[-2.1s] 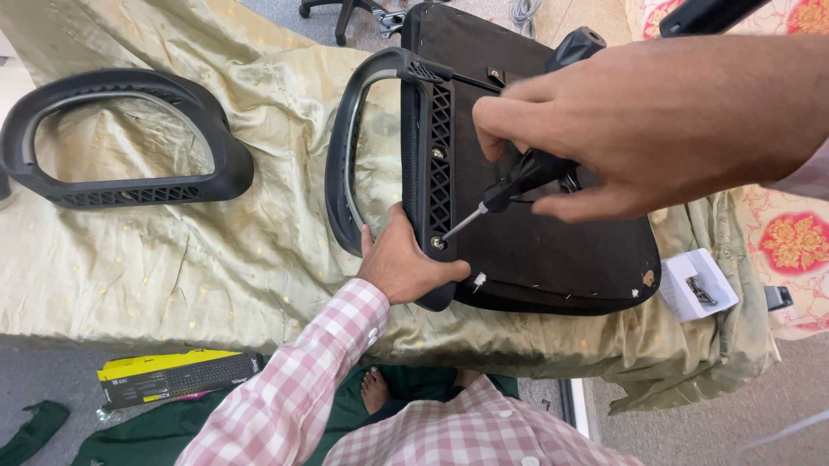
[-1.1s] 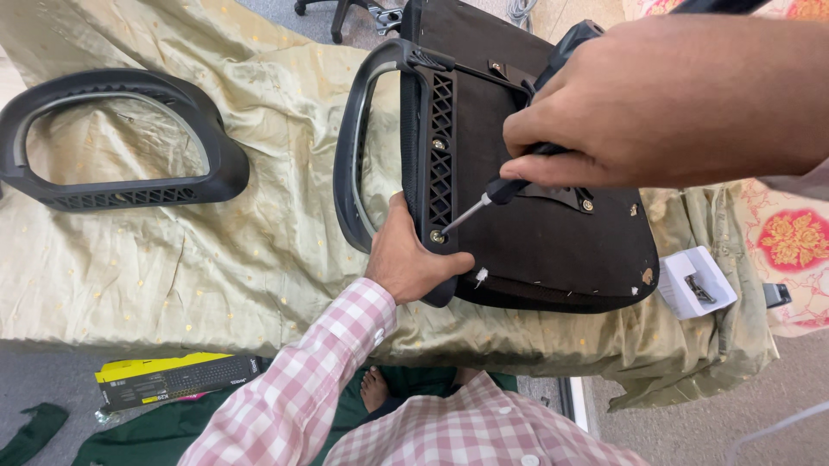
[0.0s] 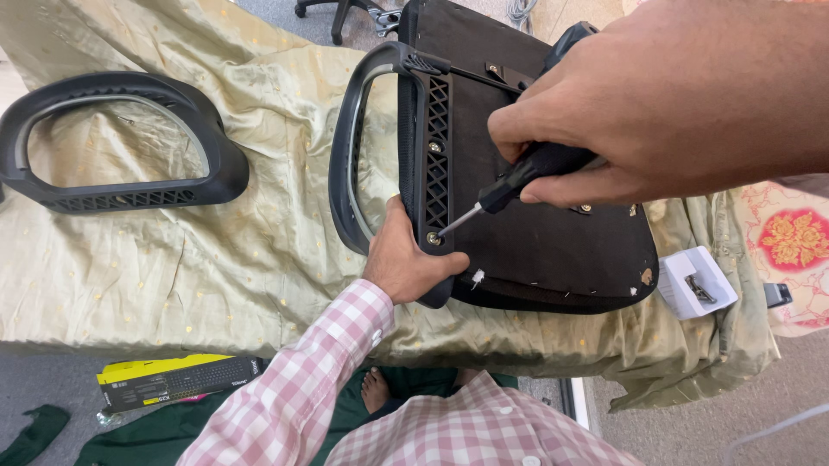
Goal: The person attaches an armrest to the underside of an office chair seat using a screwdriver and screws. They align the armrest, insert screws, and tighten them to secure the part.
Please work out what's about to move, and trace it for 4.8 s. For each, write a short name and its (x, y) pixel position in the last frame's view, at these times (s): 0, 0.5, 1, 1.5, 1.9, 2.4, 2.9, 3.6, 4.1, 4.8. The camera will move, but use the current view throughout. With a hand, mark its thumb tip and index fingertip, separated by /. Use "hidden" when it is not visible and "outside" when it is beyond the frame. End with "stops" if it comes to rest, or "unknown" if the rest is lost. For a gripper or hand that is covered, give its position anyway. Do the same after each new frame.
black-handled screwdriver: (503, 192) (503, 192) (501, 201) (498, 203) (497, 203) (488, 206) (479, 219) (483, 219) (490, 219) (584, 239)
black office chair with wheeled base: (528, 176) (528, 176) (528, 176) (528, 176) (528, 176) (528, 176) (528, 176) (528, 176) (528, 176) (560, 161)
left hand: (463, 261)/(412, 221) (467, 261)/(415, 217) (467, 267)/(410, 212) (466, 270)/(413, 214) (468, 269)/(412, 215) (469, 270)/(410, 216) (469, 266)/(405, 215) (470, 265)/(406, 216) (470, 263)/(403, 227) (455, 222)/(419, 225)
right hand: (560, 194)/(571, 141) (545, 198)/(528, 157) (534, 203)/(537, 171) (527, 220)/(506, 180) (519, 219)/(509, 172) (512, 229)/(514, 177) (492, 242)/(537, 186) (523, 218)/(525, 186) (500, 236)/(509, 202) (588, 271)/(592, 266)

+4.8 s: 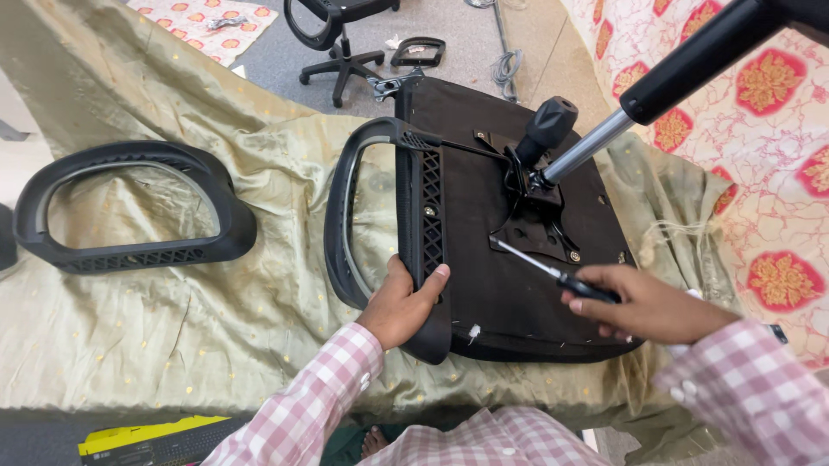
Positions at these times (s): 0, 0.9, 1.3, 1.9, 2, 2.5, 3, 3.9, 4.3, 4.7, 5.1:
black-handled screwdriver: (565, 278) (649, 286) (636, 287) (632, 289) (627, 289) (633, 290) (632, 291) (664, 296) (682, 288) (679, 295) (660, 286)
black office chair with wheeled base: (528, 214) (533, 224) (524, 225) (530, 200) (529, 200) (530, 200) (526, 194) (541, 196) (547, 187) (528, 207) (527, 188)
left hand: (446, 267)/(414, 271) (452, 265)/(403, 250) (538, 232)/(516, 171) (631, 117)/(597, 124) (621, 121)/(585, 138) (592, 132)/(569, 145) (586, 136)/(566, 121) (585, 129)/(558, 131) (584, 106)/(557, 119) (577, 132)/(557, 132) (581, 98)/(557, 110)
right hand: (571, 308)/(575, 303) (627, 311)/(639, 311) (614, 305)/(629, 309) (604, 303)/(619, 307) (600, 300)/(614, 307) (600, 294)/(610, 305) (602, 295)/(611, 306) (609, 303)/(631, 303) (625, 299)/(647, 294) (620, 302)/(643, 298) (602, 298)/(624, 292)

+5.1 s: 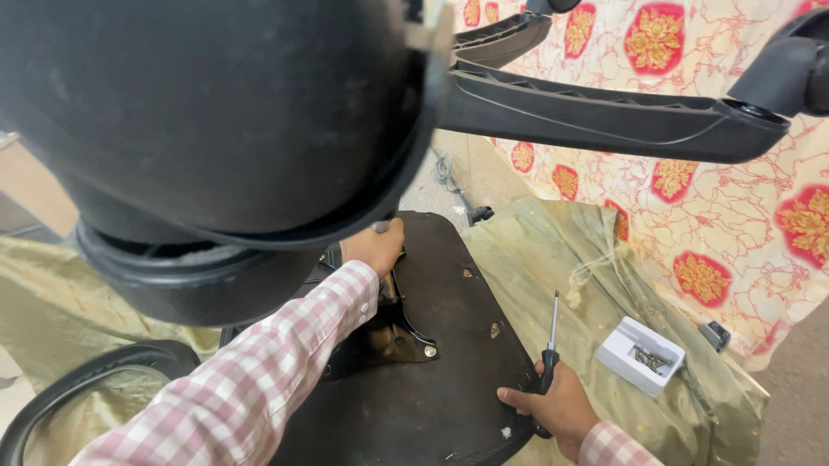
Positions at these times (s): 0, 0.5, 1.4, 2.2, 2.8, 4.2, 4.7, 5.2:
black-handled screwdriver: (549, 357) (526, 370) hidden (527, 361) (504, 354) stops
black office chair with wheeled base: (382, 313) (369, 322) (344, 343) (350, 347) stops
small brass screw: hidden hidden hidden hidden (140, 422) hidden (108, 377) (118, 395)
left hand: (397, 223)/(392, 234) (380, 242)/(370, 251) (372, 279)/(360, 263) (296, 381)/(286, 362) (151, 410)/(141, 418) unknown
right hand: (500, 389)/(530, 370) (482, 400)/(509, 382) (529, 367)/(540, 347) (535, 397)/(548, 370) (478, 420)/(488, 375) (466, 406)/(468, 373) (469, 408)/(474, 376) (427, 412)/(445, 375)

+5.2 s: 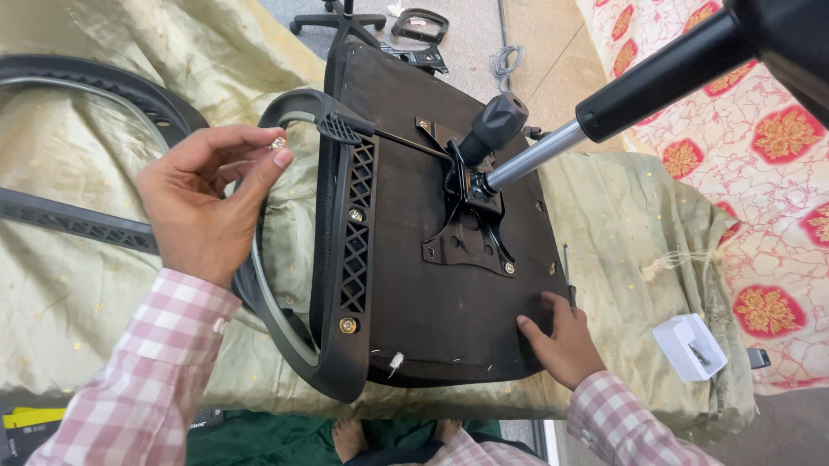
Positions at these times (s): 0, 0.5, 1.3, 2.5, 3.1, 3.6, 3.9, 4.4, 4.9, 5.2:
black office chair with wheeled base: (469, 217) (469, 217) (469, 217) (469, 217) (469, 217) (469, 217) (469, 217) (469, 217) (493, 208) (477, 202)
black loop armrest: (84, 155) (84, 155) (89, 174) (312, 287) (535, 431) outside outside (698, 325) (692, 293) (736, 301)
small brass screw: (278, 144) (474, 310) (529, 365) (544, 380) hidden hidden hidden hidden hidden hidden
left hand: (284, 152)/(272, 132) (383, 253)/(375, 225) (230, 278)/(178, 254) outside/(379, 430) outside outside outside (813, 413)/(782, 270) (697, 35)/outside outside/(660, 2)
right hand: (523, 316)/(544, 288) (468, 264)/(444, 280) (530, 323)/(502, 331) (564, 322)/(497, 317) outside/(568, 428) outside outside (682, 372)/(631, 381) (655, 346)/(615, 352) (660, 360)/(635, 365)

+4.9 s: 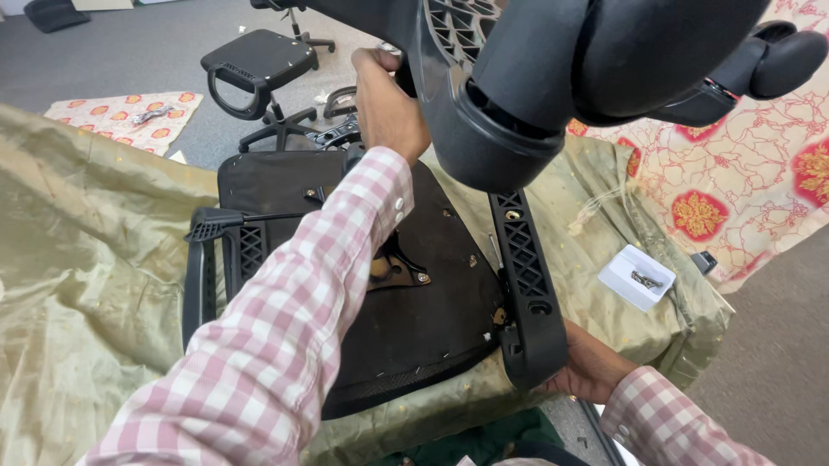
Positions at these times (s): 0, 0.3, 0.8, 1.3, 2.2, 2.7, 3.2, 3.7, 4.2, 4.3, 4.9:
black office chair with wheeled base: (376, 252) (373, 249) (356, 256) (358, 263) (324, 248) (283, 267) stops
black loop armrest: (525, 265) (562, 262) (470, 323) (472, 309) (543, 268) (451, 294) (450, 296) (432, 287) (459, 282) (458, 278) (431, 291)
left hand: (412, 89)/(391, 66) (423, 57)/(405, 65) (386, 124)/(372, 134) (377, 175)/(363, 187) (359, 139)/(341, 158) (246, 103)/(230, 141) (227, 100)/(208, 139) (225, 101)/(181, 113) (221, 109)/(186, 126) stops
right hand: (542, 316)/(517, 333) (554, 326)/(537, 338) (561, 262)/(512, 291) (411, 304)/(425, 302) (546, 243)/(524, 252) (441, 275)/(437, 290) (450, 316)/(472, 314) (426, 332)/(452, 270) (446, 319)/(473, 275) (447, 317)/(472, 272) (425, 347)/(451, 286)

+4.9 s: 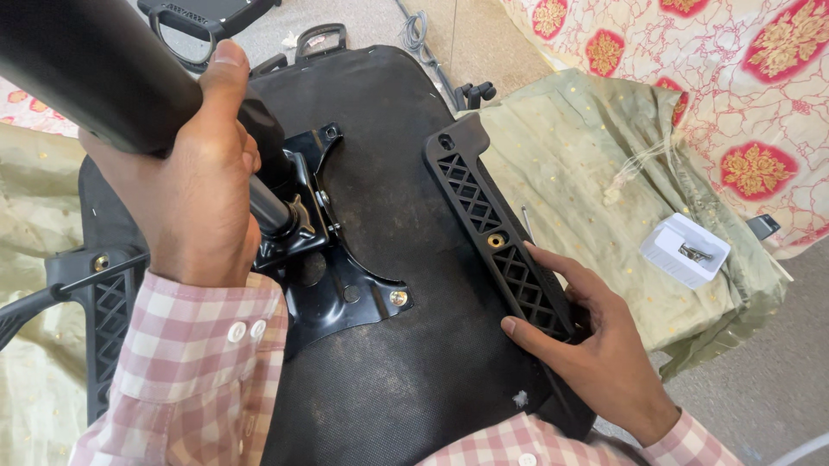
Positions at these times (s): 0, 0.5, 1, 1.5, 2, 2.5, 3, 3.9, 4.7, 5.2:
black office chair with wheeled base: (308, 246) (310, 248) (309, 251) (310, 249) (309, 250) (305, 250) (295, 260) (297, 260) (302, 245) (308, 242)
left hand: (228, 50)/(180, 73) (246, 59)/(179, 69) (251, 73)/(187, 87) (263, 62)/(239, 101) (267, 73)/(251, 103) (259, 74)/(236, 100) (233, 69)/(187, 83) (236, 71)/(174, 85) (286, 127)/(256, 121) (295, 134)/(298, 177)
right hand: (510, 328)/(526, 253) (504, 325)/(526, 249) (515, 284)/(517, 311) (520, 276)/(511, 302) (519, 278)/(507, 300) (514, 276)/(501, 294) (512, 272)/(502, 297) (506, 287)/(511, 313) (508, 276)/(507, 299) (511, 269)/(519, 299)

